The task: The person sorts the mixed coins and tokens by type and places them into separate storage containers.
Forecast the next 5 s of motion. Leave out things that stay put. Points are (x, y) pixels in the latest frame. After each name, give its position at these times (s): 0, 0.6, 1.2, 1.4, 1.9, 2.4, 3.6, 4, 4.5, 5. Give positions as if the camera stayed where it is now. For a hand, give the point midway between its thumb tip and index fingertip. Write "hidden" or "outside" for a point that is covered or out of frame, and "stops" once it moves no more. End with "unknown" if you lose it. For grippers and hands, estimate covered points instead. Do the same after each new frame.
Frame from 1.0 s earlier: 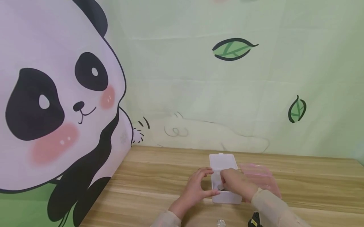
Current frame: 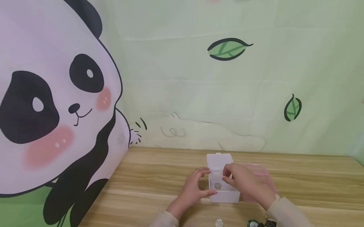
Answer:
shiny silver coin: (219, 223) (219, 223) (219, 223) (219, 223) (218, 223) (218, 222) (219, 221) (218, 222) (219, 217) (220, 209)
right hand: (218, 173) (220, 183) (215, 202) (214, 206) (213, 213) (214, 215) (215, 214) (214, 215) (215, 209) (216, 202)

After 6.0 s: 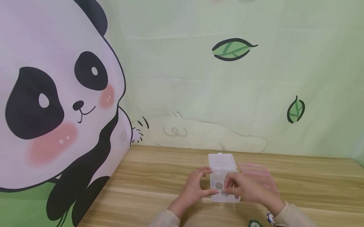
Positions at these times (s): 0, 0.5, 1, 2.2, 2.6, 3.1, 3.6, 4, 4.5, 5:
shiny silver coin: (225, 192) (222, 184) (222, 184) (221, 188) stops
left hand: (211, 176) (211, 176) (211, 176) (211, 176) (211, 176) (211, 176) (211, 176) (215, 179) (232, 193) (242, 204)
right hand: (219, 184) (218, 177) (217, 178) (218, 180) (217, 178) (217, 177) (222, 175) (228, 175) (240, 175) (252, 175)

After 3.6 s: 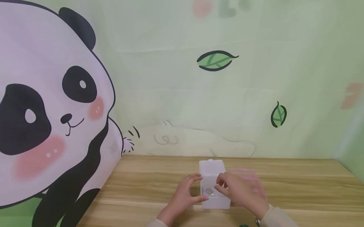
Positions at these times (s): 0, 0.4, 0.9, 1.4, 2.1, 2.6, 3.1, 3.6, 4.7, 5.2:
green poker chip: (244, 226) hidden hidden hidden hidden hidden (244, 226) (244, 226) (247, 206) (245, 193)
left hand: (201, 182) (205, 184) (221, 198) (231, 208) (238, 214) (237, 216) (237, 219) (235, 216) (240, 200) (237, 187)
right hand: (211, 180) (217, 180) (229, 179) (240, 179) (248, 180) stops

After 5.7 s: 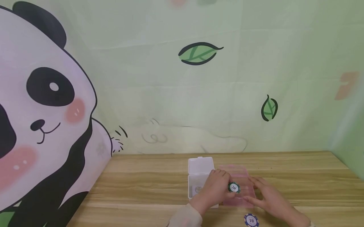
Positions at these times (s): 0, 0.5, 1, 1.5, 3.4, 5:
left hand: (227, 183) (227, 182) (226, 182) (228, 179) outside outside

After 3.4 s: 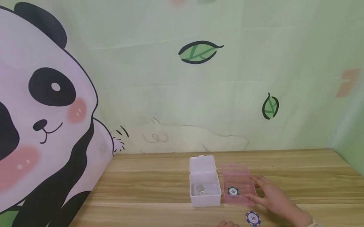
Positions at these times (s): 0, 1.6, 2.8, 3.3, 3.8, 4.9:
black and white 100 poker chip: hidden outside (239, 205) (237, 193) (239, 185) (240, 189)
left hand: outside outside (233, 196) (232, 187) (234, 180) (233, 177)

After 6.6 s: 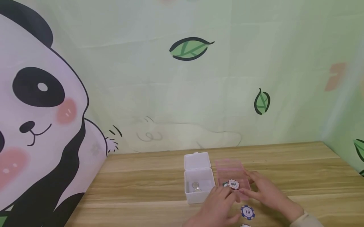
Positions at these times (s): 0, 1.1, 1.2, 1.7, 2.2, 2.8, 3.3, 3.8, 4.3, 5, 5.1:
white-faced 500 poker chip: (245, 226) (245, 226) (245, 226) (246, 225) (245, 225) (245, 225) (245, 223) (243, 220) (238, 213) (231, 192) (229, 189)
left hand: (233, 200) (240, 216) (240, 217) (241, 220) (241, 220) (241, 219) (239, 216) (236, 211) (233, 205) (226, 186) (225, 183)

